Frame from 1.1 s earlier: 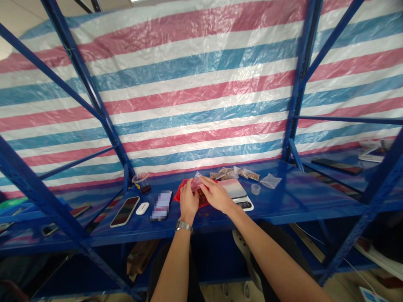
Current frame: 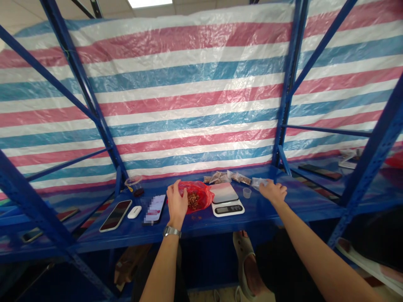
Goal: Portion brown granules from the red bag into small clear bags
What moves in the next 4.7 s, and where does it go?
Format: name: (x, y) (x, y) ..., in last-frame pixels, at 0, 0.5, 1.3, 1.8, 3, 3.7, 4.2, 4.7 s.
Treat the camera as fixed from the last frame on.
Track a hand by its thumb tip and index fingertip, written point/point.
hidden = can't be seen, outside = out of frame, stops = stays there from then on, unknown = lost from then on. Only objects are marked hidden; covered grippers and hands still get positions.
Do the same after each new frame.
small clear zip bag: (242, 179) (241, 178) (194, 181) (193, 184) (198, 183) (198, 181) (192, 185) (192, 184)
left hand: (183, 189)/(181, 181) (182, 190)/(182, 182) (187, 180)/(191, 184) (193, 185)/(192, 187) (197, 187)/(195, 189) unknown
right hand: (261, 183)/(268, 180) (236, 176)/(236, 180) (201, 191)/(196, 179) (201, 190)/(195, 186) (205, 179)/(203, 181) (197, 185)/(194, 178) (190, 194)/(186, 186) (189, 195)/(186, 184)

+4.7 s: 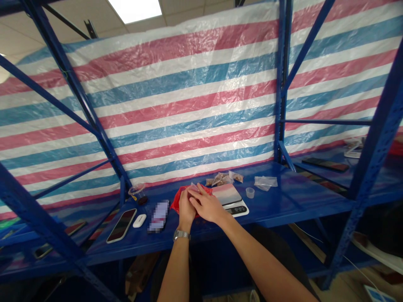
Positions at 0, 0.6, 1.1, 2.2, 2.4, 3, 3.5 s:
small clear zip bag: (193, 189) (192, 189) (193, 190) (261, 180) stops
small clear zip bag: (236, 176) (236, 176) (236, 176) (236, 176) (235, 177) (220, 171) (195, 187)
left hand: (195, 196)/(195, 188) (196, 198)/(195, 186) (194, 200)/(194, 188) (190, 194)/(194, 193) (191, 195)/(195, 194) (192, 190)/(193, 189) (194, 188)/(195, 189)
right hand: (191, 199)/(188, 189) (193, 198)/(189, 185) (195, 199)/(190, 186) (243, 175)/(243, 177) (227, 178)/(232, 186) (214, 179)/(212, 171) (198, 197)/(192, 198)

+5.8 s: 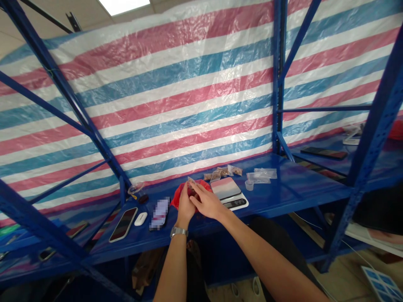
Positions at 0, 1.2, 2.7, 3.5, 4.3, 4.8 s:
small clear zip bag: (191, 185) (190, 187) (254, 172) stops
small clear zip bag: (216, 174) (216, 174) (216, 174) (213, 169) (193, 185) (197, 186)
left hand: (198, 193)/(192, 181) (194, 193)/(191, 182) (193, 189)/(189, 182) (189, 185)/(191, 185) (196, 186)/(197, 187) (198, 186)/(197, 191)
right hand: (192, 198)/(189, 180) (195, 198)/(189, 185) (252, 162)/(252, 161) (216, 173)/(213, 170) (202, 184)/(197, 183) (200, 187)/(198, 191)

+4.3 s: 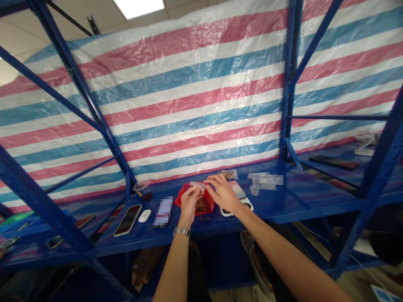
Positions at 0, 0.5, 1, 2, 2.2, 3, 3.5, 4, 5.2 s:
small clear zip bag: (198, 185) (202, 187) (202, 188) (199, 187) (198, 190) (195, 186) (197, 187) (238, 169) (252, 179)
left hand: (201, 187)/(202, 188) (204, 187)/(202, 192) (206, 191)/(204, 192) (194, 187)/(192, 186) (206, 197)/(196, 182) unknown
right hand: (208, 186)/(203, 184) (205, 188)/(204, 192) (206, 187)/(206, 190) (205, 184)/(201, 179) (202, 189)/(198, 181) (197, 196)/(193, 184) (202, 191)/(195, 185) (239, 169)/(238, 164) (219, 177)/(220, 179)

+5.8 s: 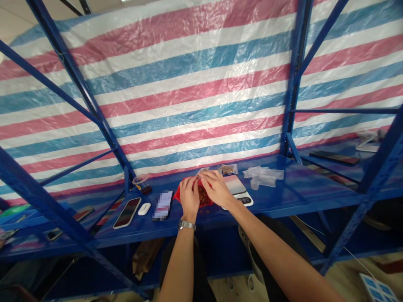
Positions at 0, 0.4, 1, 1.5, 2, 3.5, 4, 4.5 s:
small clear zip bag: (203, 173) (199, 176) (200, 177) (202, 179) (204, 180) (200, 178) (196, 179) (195, 180)
left hand: (196, 182)/(199, 177) (197, 180)/(197, 178) (202, 180)/(201, 181) (203, 181)/(203, 183) (206, 182)/(205, 185) unknown
right hand: (202, 179)/(195, 174) (201, 181)/(196, 178) (203, 182)/(201, 183) (202, 183)/(201, 186) (204, 184)/(205, 187) (200, 187)/(196, 176) stops

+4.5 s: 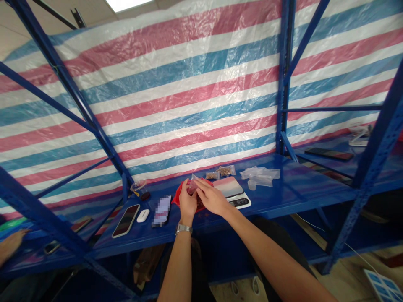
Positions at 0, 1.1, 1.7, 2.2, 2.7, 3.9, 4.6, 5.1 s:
red plastic bag of granules: (194, 195) (194, 195) (194, 195) (194, 195) (194, 195) (194, 195) (196, 195) (195, 186)
small clear zip bag: (191, 185) (191, 184) (191, 184) (202, 174) hidden (264, 172) stops
left hand: (195, 191)/(188, 179) (192, 190)/(188, 180) (190, 190)/(188, 181) (190, 190)/(184, 180) (185, 188)/(181, 181) (181, 190)/(184, 185) (198, 209)/(203, 201) (191, 187)/(193, 187)
right hand: (198, 190)/(191, 180) (199, 189)/(192, 178) (199, 190)/(192, 179) (210, 180)/(206, 167) unknown

